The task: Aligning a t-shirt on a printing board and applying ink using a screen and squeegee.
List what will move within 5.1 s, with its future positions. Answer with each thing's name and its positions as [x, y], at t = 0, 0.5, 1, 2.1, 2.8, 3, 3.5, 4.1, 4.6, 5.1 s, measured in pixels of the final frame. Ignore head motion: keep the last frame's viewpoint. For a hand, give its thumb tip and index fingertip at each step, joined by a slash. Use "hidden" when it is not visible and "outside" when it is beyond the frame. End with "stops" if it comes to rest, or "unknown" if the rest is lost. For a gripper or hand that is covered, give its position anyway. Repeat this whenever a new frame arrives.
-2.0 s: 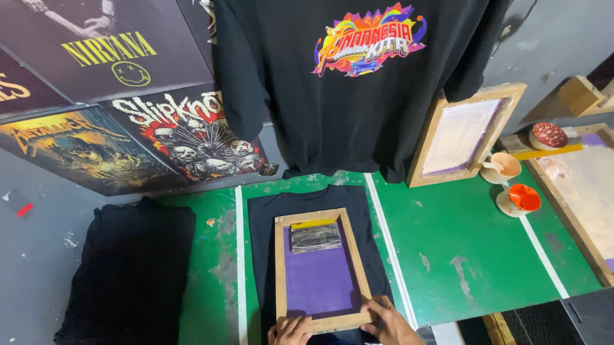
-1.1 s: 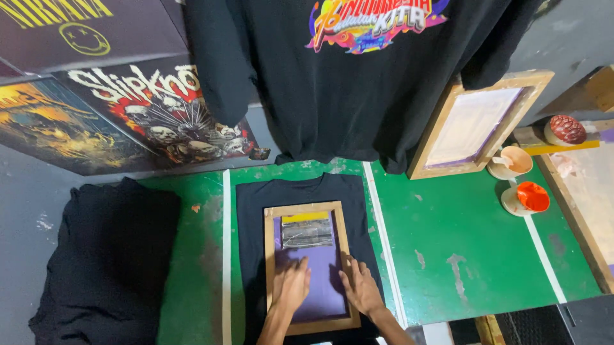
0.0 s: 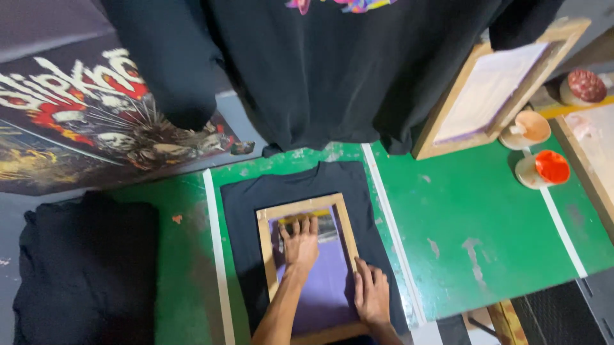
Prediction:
squeegee with yellow blade: [307, 229] [319, 289] [309, 237] [311, 269] [310, 223] [312, 239] [315, 264] [314, 274] [320, 307] [389, 279]
left hand: [310, 235]/[312, 216] [324, 297]/[324, 274] [311, 243]/[315, 223] [318, 277]/[318, 251] [312, 231]/[315, 211] [316, 253]/[317, 225] [318, 280]/[320, 249] [320, 282]/[320, 259] [329, 340]/[327, 292] [288, 293]/[269, 278]
right hand: [358, 277]/[358, 260] [358, 274]/[358, 257] [358, 275]/[357, 258] [357, 275]/[356, 258] [358, 272]/[357, 255] [357, 273]/[357, 257] [359, 275]/[358, 258] [358, 272]/[357, 256] [357, 272]/[357, 256] [348, 284]/[364, 256]

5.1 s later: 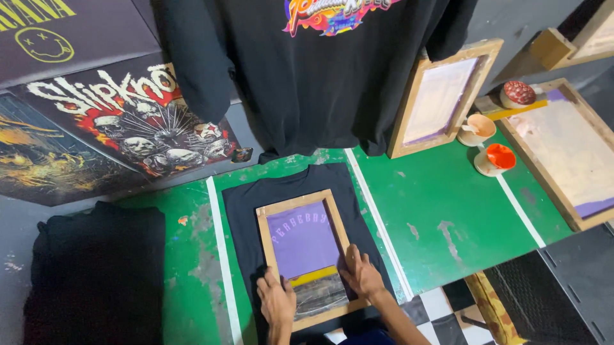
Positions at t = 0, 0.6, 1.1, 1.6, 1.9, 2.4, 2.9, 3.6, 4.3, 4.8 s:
small wooden screen frame with purple mesh: [309, 258] [314, 260] [410, 229] [439, 222] [427, 223] [434, 218] [441, 204] stops
black t-shirt on a printing board: [303, 254] [303, 254] [303, 254] [303, 254] [303, 254] [303, 254] [303, 254] [303, 247] [494, 310] outside
left hand: [286, 281]/[269, 269] [282, 280]/[274, 280] [380, 253]/[364, 251] [409, 244]/[402, 245] [386, 237]/[385, 245] [407, 237]/[403, 242] [415, 224]/[384, 221] [263, 287]/[237, 293] [466, 270]/[457, 265] unknown
right hand: [341, 270]/[353, 244] [352, 274]/[356, 244] [451, 240]/[448, 213] [481, 234]/[471, 211] [472, 235]/[468, 210] [470, 231]/[462, 210] [461, 230]/[477, 205] [359, 257]/[374, 242] [547, 337]/[553, 327] outside

